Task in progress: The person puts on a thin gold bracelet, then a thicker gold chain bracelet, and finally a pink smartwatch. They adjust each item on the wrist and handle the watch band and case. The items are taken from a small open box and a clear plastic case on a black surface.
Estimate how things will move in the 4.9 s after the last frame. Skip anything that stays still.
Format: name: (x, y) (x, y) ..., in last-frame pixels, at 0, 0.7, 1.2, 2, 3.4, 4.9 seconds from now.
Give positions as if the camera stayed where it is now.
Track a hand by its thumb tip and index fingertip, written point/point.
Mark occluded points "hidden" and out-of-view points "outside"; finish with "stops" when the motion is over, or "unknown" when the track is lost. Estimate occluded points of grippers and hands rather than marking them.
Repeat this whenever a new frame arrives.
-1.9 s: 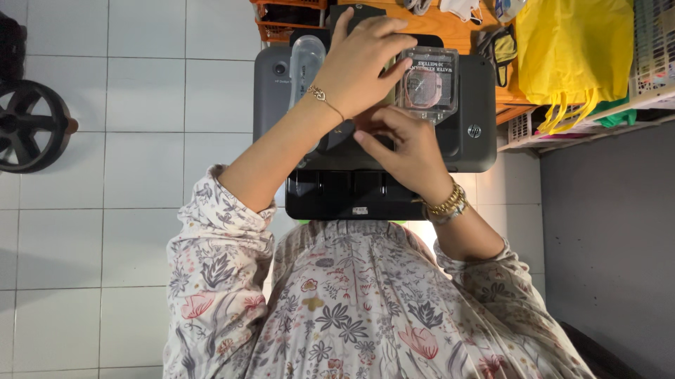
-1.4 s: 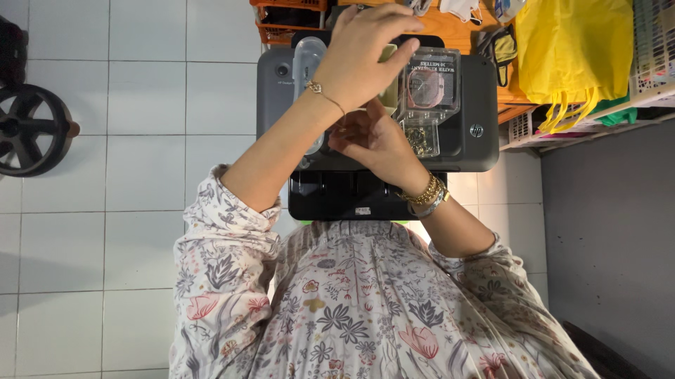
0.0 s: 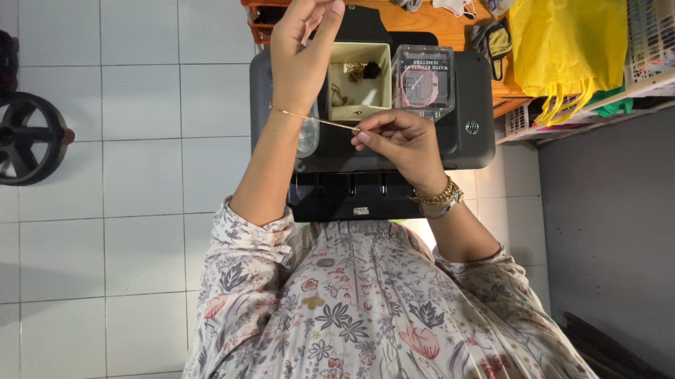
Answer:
thin gold bracelet: (306, 117) (315, 132) stops
left hand: (338, 8)/outside (338, 24)/(346, 11) (334, 21)/(342, 9) (328, 20)/(334, 7) (318, 19)/(324, 10) (317, 21)/(323, 12)

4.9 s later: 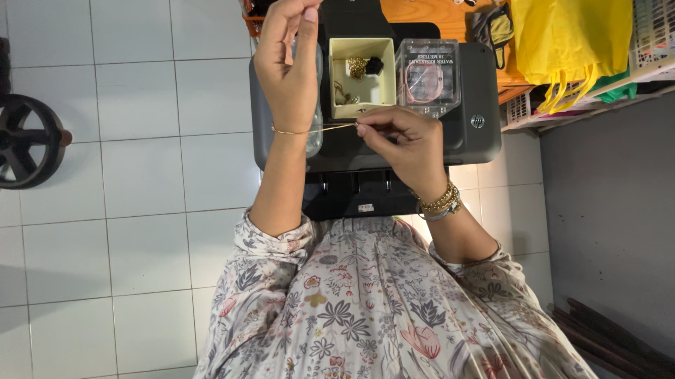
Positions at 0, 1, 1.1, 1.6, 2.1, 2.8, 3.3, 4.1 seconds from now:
left hand: (311, 18)/(317, 7) (311, 19)/(317, 10) (313, 20)/(319, 11) (318, 21)/(324, 10) (318, 20)/(324, 10) (317, 19)/(323, 11) (307, 16)/(312, 8) (297, 15)/(303, 10)
right hand: (363, 130)/(362, 118) (365, 137)/(366, 131) (365, 135)/(368, 130) (365, 140)/(366, 131) (366, 140)/(365, 129) (359, 132)/(360, 125) (361, 134)/(358, 128) (356, 136)/(352, 126)

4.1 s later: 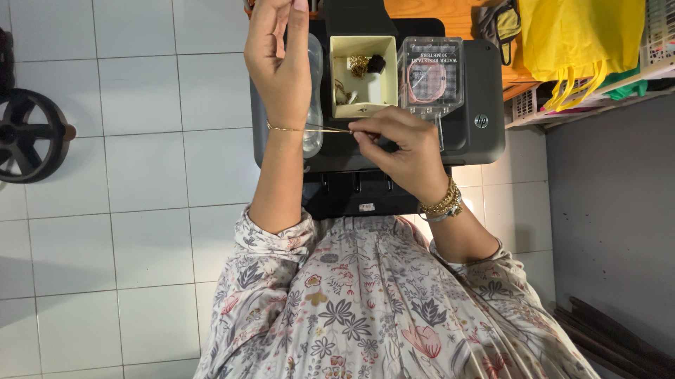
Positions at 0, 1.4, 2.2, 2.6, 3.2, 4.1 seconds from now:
thin gold bracelet: (304, 130) (318, 130) (309, 129) (308, 128) (317, 130) (313, 127)
left hand: (300, 8)/(306, 4) (327, 13)/(331, 3) (310, 8)/(314, 0) (307, 9)/(313, 4) (325, 12)/(331, 3) (320, 7)/(324, 2)
right hand: (360, 134)/(356, 124) (367, 131)/(372, 126) (357, 132)/(354, 122) (356, 133)/(351, 101) (366, 125)/(354, 106) (360, 122)/(359, 111)

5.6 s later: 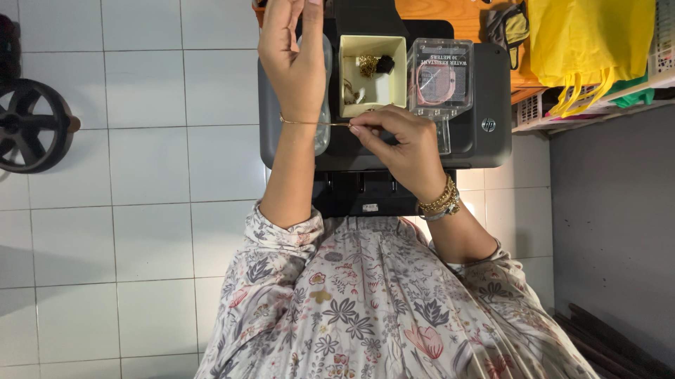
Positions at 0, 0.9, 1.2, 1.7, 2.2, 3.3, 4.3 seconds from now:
left hand: (316, 4)/outside (323, 2)/(325, 1) (325, 1)/outside outside/(331, 8) outside outside outside
right hand: (357, 128)/(356, 119) (352, 132)/(350, 122) (351, 137)/(334, 118) (330, 149)/(317, 128) (341, 137)/(343, 127) (353, 131)/(360, 122) (351, 132)/(359, 126)

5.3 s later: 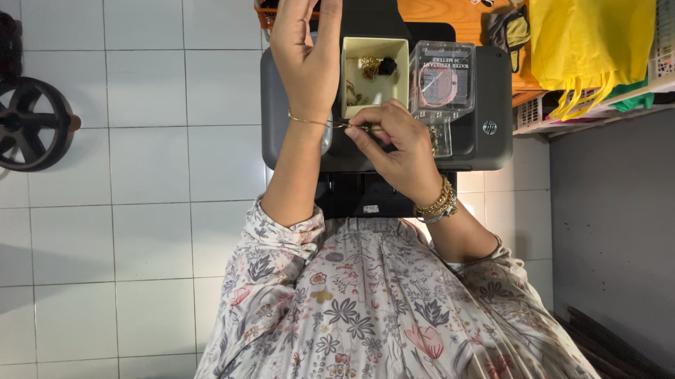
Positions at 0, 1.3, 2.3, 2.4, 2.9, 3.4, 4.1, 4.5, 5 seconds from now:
left hand: (334, 0)/outside (326, 0)/outside outside outside outside outside outside outside outside
right hand: (350, 132)/(358, 122) (360, 131)/(355, 121) (371, 124)/(374, 106) (373, 125)/(375, 109) (371, 125)/(371, 114) (353, 136)/(356, 131) (362, 124)/(359, 117) (373, 125)/(359, 134) (360, 119)/(350, 112)

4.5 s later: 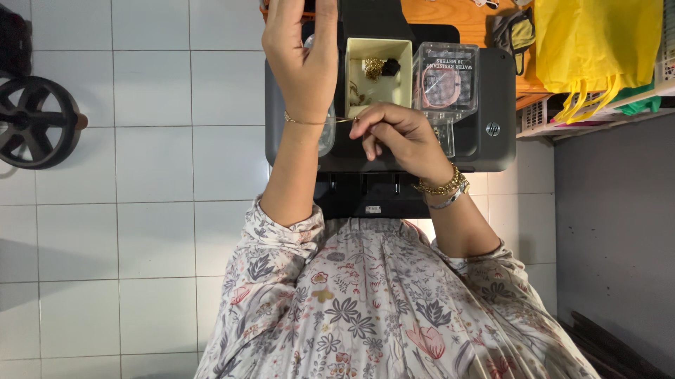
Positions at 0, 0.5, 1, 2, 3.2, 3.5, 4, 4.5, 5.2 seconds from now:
left hand: outside outside outside outside (333, 1)/outside outside/(318, 6) outside outside outside
right hand: (375, 124)/(361, 133) (362, 119)/(352, 112) (359, 121)/(352, 119) (357, 123)/(357, 118) (353, 130)/(336, 115) (355, 127)/(338, 117) (353, 140)/(336, 124) (353, 149)/(332, 121) (357, 132)/(331, 134)

